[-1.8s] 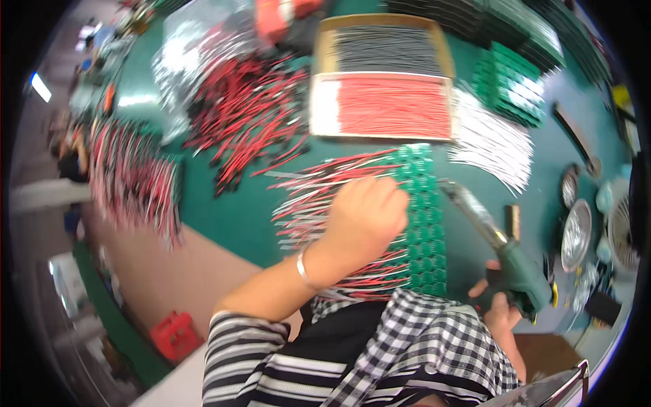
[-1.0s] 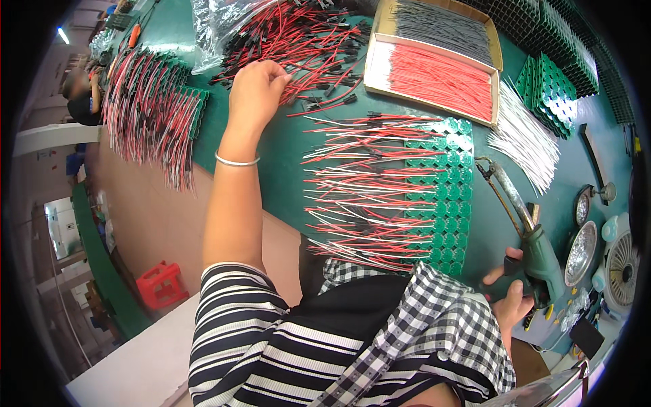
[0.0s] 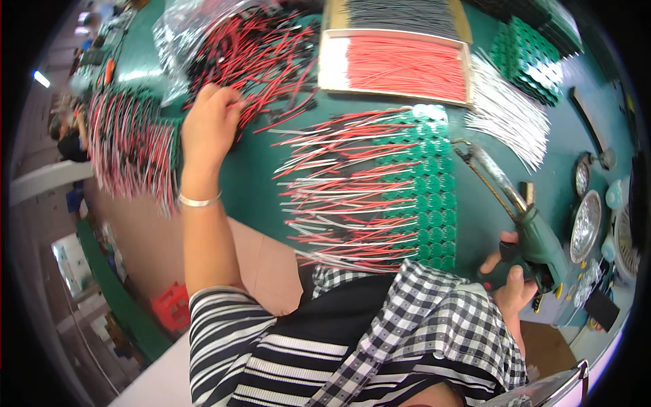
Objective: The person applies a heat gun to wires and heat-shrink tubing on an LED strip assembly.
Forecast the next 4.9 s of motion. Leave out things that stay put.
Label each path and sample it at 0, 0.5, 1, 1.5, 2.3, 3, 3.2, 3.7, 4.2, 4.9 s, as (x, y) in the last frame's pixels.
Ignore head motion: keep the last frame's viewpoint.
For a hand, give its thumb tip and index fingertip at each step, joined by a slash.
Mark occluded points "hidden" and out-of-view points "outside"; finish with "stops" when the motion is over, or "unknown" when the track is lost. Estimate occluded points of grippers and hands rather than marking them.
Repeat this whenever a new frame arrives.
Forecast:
green soldering gun with metal barrel: (533, 232) (510, 259) (499, 258) (498, 256) (484, 257) (493, 258) (485, 257) (509, 252) (513, 260) (485, 269)
left hand: (240, 101)/(234, 100) (386, 191)/(399, 187) (391, 199)/(397, 193) (391, 194)/(403, 188) (397, 194)/(408, 189) (399, 190)/(404, 189) (399, 190)/(405, 191) (402, 188)/(406, 189) (402, 194)/(405, 190) (401, 206)/(409, 203)
right hand: (519, 268)/(523, 231) (494, 299)/(497, 255) (485, 297)/(487, 257) (486, 292)/(486, 256) (471, 293)/(471, 272) (481, 288)/(477, 278) (474, 292)/(472, 277) (491, 290)/(495, 252) (492, 297)/(502, 258) (467, 302)/(471, 285)

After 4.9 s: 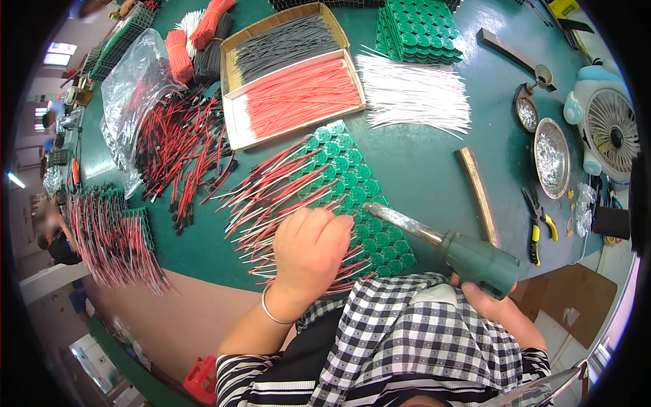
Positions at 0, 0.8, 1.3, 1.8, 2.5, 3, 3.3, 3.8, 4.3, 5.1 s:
green soldering gun with metal barrel: (461, 251) (466, 250) (453, 251) (450, 251) (499, 218) (494, 218) (492, 217) (490, 214) (493, 215) (470, 256)
left hand: (342, 226)/(346, 222) (342, 225)/(346, 222) (343, 222)/(343, 223) (343, 220)/(344, 219) (253, 162)/(247, 164) (186, 138)/(183, 142) (103, 155)/(108, 153) (186, 150)/(182, 157) (163, 156)/(157, 163) (343, 235)/(347, 231)
right hand: (456, 290)/(452, 272) (456, 288)/(449, 274) (452, 292)/(446, 273) (452, 290)/(448, 270) (489, 263)/(489, 217) (488, 262)/(484, 218) (485, 261)/(482, 218) (483, 260)/(481, 216) (486, 260)/(482, 218) (470, 290)/(460, 265)

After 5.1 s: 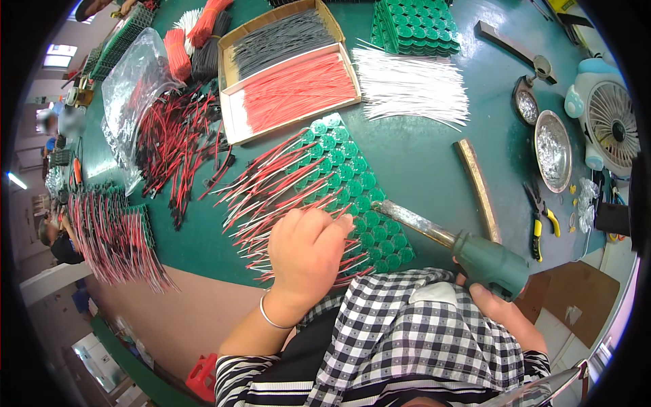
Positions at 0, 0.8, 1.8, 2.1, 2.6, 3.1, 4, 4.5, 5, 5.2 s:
green soldering gun with metal barrel: (471, 252) (458, 260) (460, 261) (459, 261) (451, 259) (451, 258) (468, 264) (459, 267) (457, 266) (468, 270)
right hand: (471, 287)/(460, 262) (457, 296)/(452, 277) (459, 294)/(452, 277) (459, 293)/(453, 278) (446, 298)/(445, 277) (447, 297)/(447, 278) (454, 287)/(451, 278) (452, 288)/(446, 279) (452, 288)/(448, 279) (457, 286)/(452, 268)

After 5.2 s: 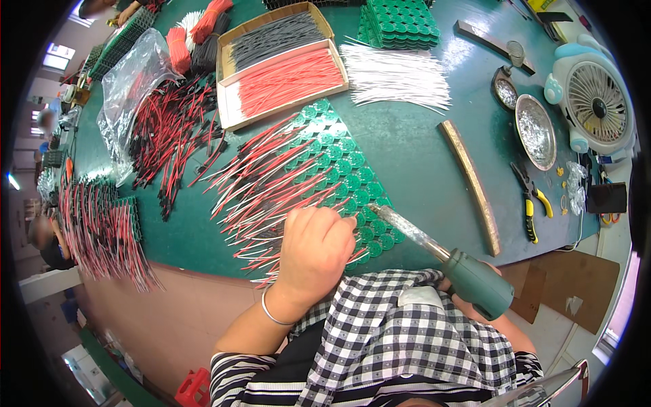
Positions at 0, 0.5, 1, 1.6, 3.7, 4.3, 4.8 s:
green soldering gun with metal barrel: (462, 270) (450, 266) (458, 267) (497, 229) (472, 250) (468, 279) (451, 270)
left hand: (343, 229)/(351, 224) (342, 223)/(345, 222) (343, 223)/(346, 222) (355, 224)/(351, 218) (203, 157)/(201, 157) (327, 248)/(335, 239) (334, 246)/(343, 231)
right hand: (452, 288)/(445, 268) (442, 292)/(438, 276) (443, 291)/(439, 277) (479, 269)/(483, 233) (460, 294)/(460, 250) (452, 303)/(451, 285) (445, 299)/(438, 282)

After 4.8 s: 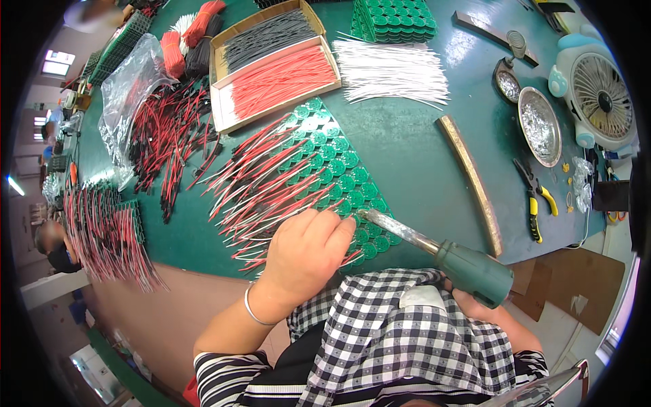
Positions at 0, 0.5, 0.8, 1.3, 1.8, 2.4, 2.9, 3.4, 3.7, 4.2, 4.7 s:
green soldering gun with metal barrel: (455, 260) (464, 261) (574, 235) (543, 252) (458, 273) (451, 273) (460, 275) (455, 273) (454, 272) (470, 263) (511, 218)
left hand: (339, 237)/(348, 222) (338, 235)/(349, 224) (334, 236)/(344, 225) (343, 240)/(350, 230) (345, 239)/(353, 237) (349, 236)/(356, 235) (348, 236)/(353, 237) (348, 232)/(350, 237) (346, 232)/(350, 237) (345, 232)/(350, 236) (315, 220)/(313, 215)
right hand: (449, 289)/(442, 272) (452, 295)/(449, 274) (550, 262)/(554, 230) (514, 279)/(518, 243) (449, 288)/(445, 269) (443, 306)/(443, 277) (462, 285)/(446, 264) (447, 295)/(450, 268) (445, 296)/(443, 277) (452, 286)/(448, 271) (499, 256)/(495, 220)

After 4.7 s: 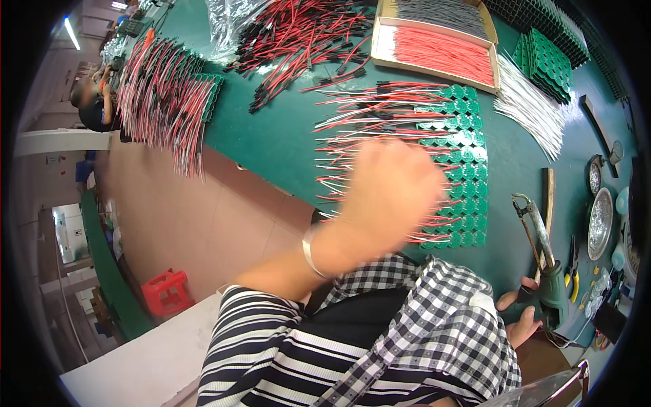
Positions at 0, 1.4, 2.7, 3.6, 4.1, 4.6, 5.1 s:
green soldering gun with metal barrel: (551, 283) (514, 314) (490, 310) (490, 314) (489, 313) (500, 314) (579, 324)
left hand: (429, 191)/(431, 185) (430, 230)/(442, 225) (435, 239)/(439, 241) stops
right hand: (531, 308)/(537, 279) (495, 342)/(496, 306) (473, 331)/(481, 313) (474, 330)/(483, 313) (477, 328)/(477, 315) (480, 323)/(488, 308) (556, 331)/(573, 310)

